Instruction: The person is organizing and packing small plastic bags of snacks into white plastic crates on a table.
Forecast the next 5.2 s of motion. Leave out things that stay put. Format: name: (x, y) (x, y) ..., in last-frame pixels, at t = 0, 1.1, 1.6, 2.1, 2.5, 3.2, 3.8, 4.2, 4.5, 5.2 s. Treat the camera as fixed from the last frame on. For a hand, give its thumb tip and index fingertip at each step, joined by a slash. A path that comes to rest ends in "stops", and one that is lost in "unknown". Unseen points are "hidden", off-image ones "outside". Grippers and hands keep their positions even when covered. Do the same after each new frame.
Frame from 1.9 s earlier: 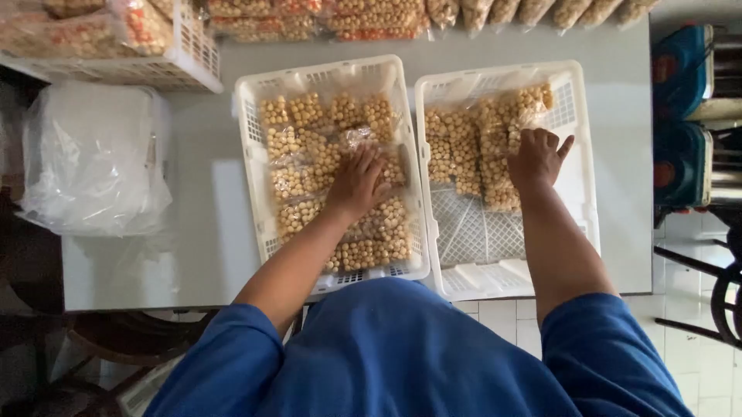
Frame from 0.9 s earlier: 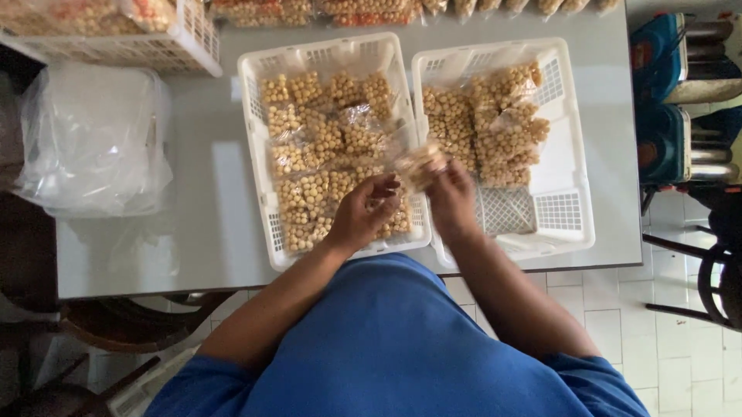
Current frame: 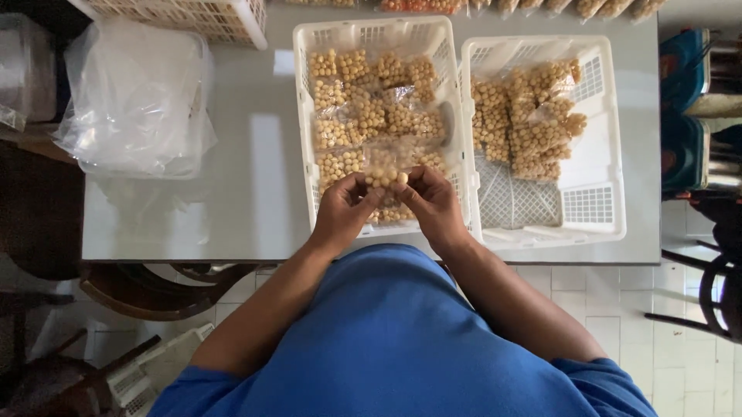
small clear bag of round snacks: (387, 169) (370, 184) (369, 188) (357, 189) (362, 186) (392, 98) (406, 75) (394, 68) stops
small clear bag of round snacks: hidden hidden hidden hidden hidden (533, 139) (533, 139) (537, 130) (476, 115) (404, 139)
left hand: (387, 189)/(382, 190) (354, 213)/(359, 195) (353, 209)/(350, 203) (354, 208)/(349, 197) (356, 198)/(349, 192) (391, 100)/(383, 100) (413, 75)/(420, 66) (420, 123)/(420, 110) (458, 158)/(446, 144) (412, 149)/(406, 139)
right hand: (394, 182)/(400, 181) (368, 195)/(374, 192) (368, 193)/(375, 206) (360, 200)/(370, 201) (370, 193)/(375, 195) (494, 166)/(493, 160) (544, 142)/(546, 137) (547, 141)/(550, 136) (498, 140)/(493, 126) (416, 157)/(418, 151)

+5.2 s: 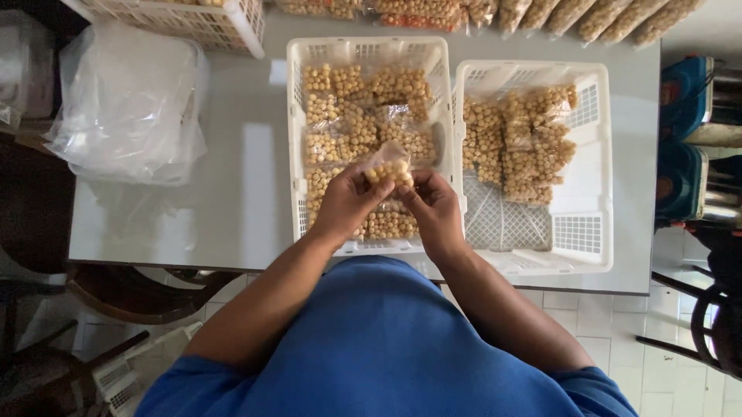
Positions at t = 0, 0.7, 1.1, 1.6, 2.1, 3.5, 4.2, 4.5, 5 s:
small clear bag of round snacks: (387, 167) (393, 165) (389, 160) (398, 154) (409, 157) (317, 74) (311, 73) stops
small clear bag of round snacks: hidden hidden hidden hidden hidden (534, 145) (534, 145) (528, 134) (434, 145)
left hand: (392, 180)/(389, 167) (399, 179)/(395, 190) (401, 184)/(386, 165) (393, 184)/(383, 179) (404, 191)/(395, 176) (327, 96)/(321, 76) (367, 160)/(362, 122) (361, 178)/(350, 144) (415, 191)/(409, 172)
right hand: (398, 187)/(401, 180) (406, 181)/(408, 177) (388, 185)/(396, 167) (407, 171)/(406, 176) (409, 175)/(418, 184) (458, 171)/(454, 162) (503, 153)/(499, 147) (509, 138)/(513, 131) (453, 155)/(454, 153)

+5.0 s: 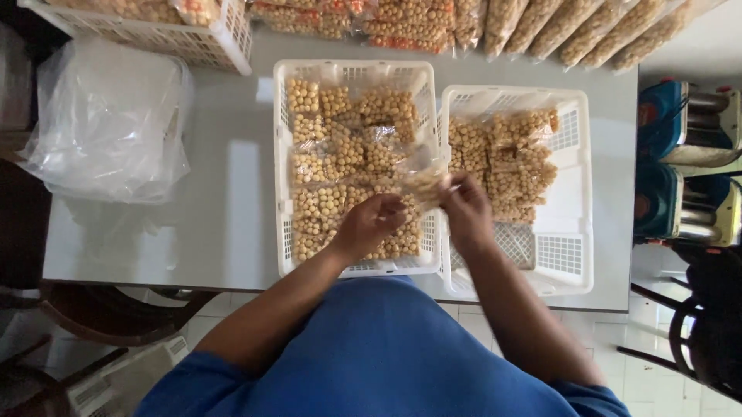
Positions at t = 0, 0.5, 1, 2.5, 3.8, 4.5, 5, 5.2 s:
small clear bag of round snacks: (423, 180) (373, 207) (379, 194) (307, 118) stops
small clear bag of round snacks: hidden (462, 192) (462, 192) (477, 186) (451, 184) (376, 196) (388, 200) (389, 194)
left hand: (404, 219)/(399, 199) (384, 219)/(379, 215) (382, 212)/(378, 198) (350, 158)/(338, 124) (418, 221)/(414, 202) (379, 220)/(373, 224) (381, 211)/(381, 216) (384, 217)/(379, 210)
right hand: (441, 184)/(443, 182) (391, 204)/(393, 203) (375, 219)/(388, 196) (469, 206)/(469, 196) (459, 190)/(456, 191) (391, 210)/(390, 209) (395, 213)/(401, 207) (394, 209)/(410, 210)

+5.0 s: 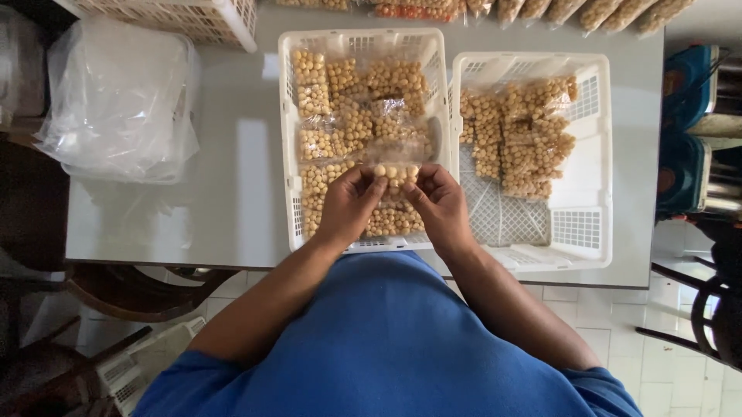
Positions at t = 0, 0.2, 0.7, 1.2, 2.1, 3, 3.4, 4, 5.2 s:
small clear bag of round snacks: (395, 167) (396, 162) (394, 174) (319, 119) (313, 126) stops
small clear bag of round snacks: (487, 131) (487, 131) (487, 131) (487, 131) (488, 130) (422, 161) (389, 178) (396, 188) (411, 178)
left hand: (389, 178)/(389, 185) (392, 186)/(387, 180) (388, 188)/(377, 163) (333, 148)/(339, 115) (350, 171)/(343, 139) (421, 184)/(417, 180) (391, 194)/(388, 179) (398, 202)/(393, 187) (408, 197)/(398, 186)
right hand: (403, 182)/(409, 176) (402, 179)/(419, 179) (391, 183)/(394, 179) (432, 174)/(430, 163) (469, 155)/(469, 139) (430, 183)/(431, 174) (391, 195)/(397, 188) (404, 198)/(413, 196) (419, 193)/(408, 184)

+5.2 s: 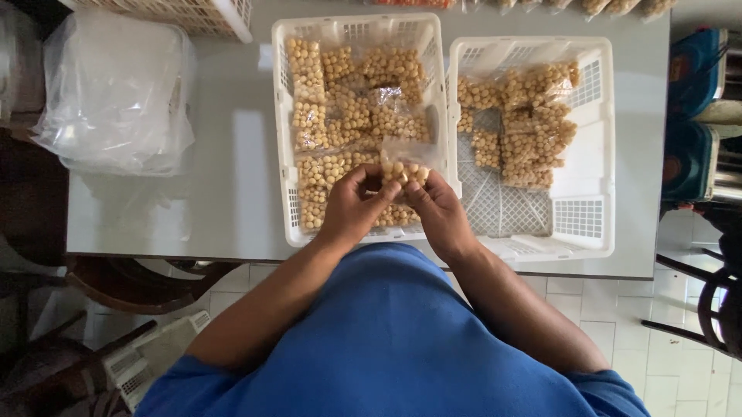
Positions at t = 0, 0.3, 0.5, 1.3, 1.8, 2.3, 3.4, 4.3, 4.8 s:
small clear bag of round snacks: (406, 166) (381, 161) (341, 117) (341, 65) (343, 73) stops
small clear bag of round snacks: (486, 147) (486, 147) (486, 147) (493, 134) (496, 140) (471, 127) (429, 135) (427, 134) (424, 130)
left hand: (402, 185)/(393, 174) (380, 168)/(371, 165) (337, 117)/(333, 118) (366, 90)/(359, 52) (377, 144)/(373, 109) (442, 150)/(437, 130) (431, 159)/(416, 158) (424, 145)/(421, 149) (425, 149)/(420, 148)
right hand: (414, 181)/(403, 173) (406, 188)/(420, 156) (430, 190)/(434, 168) (473, 152)/(480, 126) (500, 145)/(501, 135) (470, 142)/(472, 133) (436, 147)/(438, 143) (434, 152)/(437, 148) (419, 154)/(430, 143)

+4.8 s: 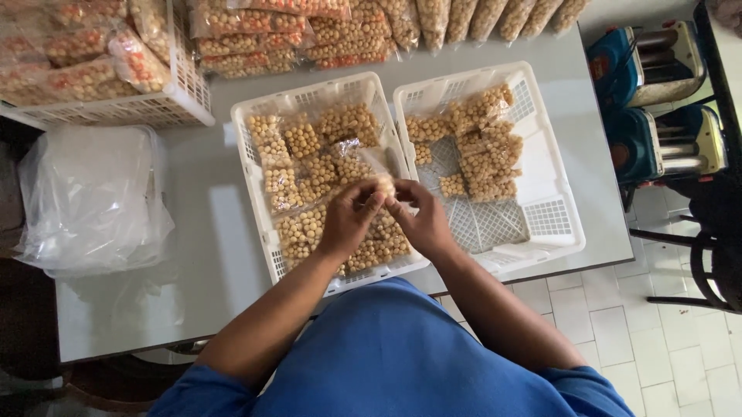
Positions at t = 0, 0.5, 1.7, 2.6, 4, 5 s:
small clear bag of round snacks: (379, 178) (386, 190) (338, 193) (315, 173) stops
small clear bag of round snacks: (452, 184) (452, 184) (452, 184) (453, 196) (401, 201) (382, 191)
left hand: (384, 195)/(381, 194) (378, 196)/(368, 181) (352, 207)/(343, 202) (333, 202)/(323, 172) (403, 221)/(393, 205) (392, 215)/(379, 216)
right hand: (380, 200)/(389, 187) (393, 190)/(385, 189) (390, 223)/(391, 205) (437, 213)/(453, 193) (398, 210)/(405, 213) (388, 200)/(393, 194)

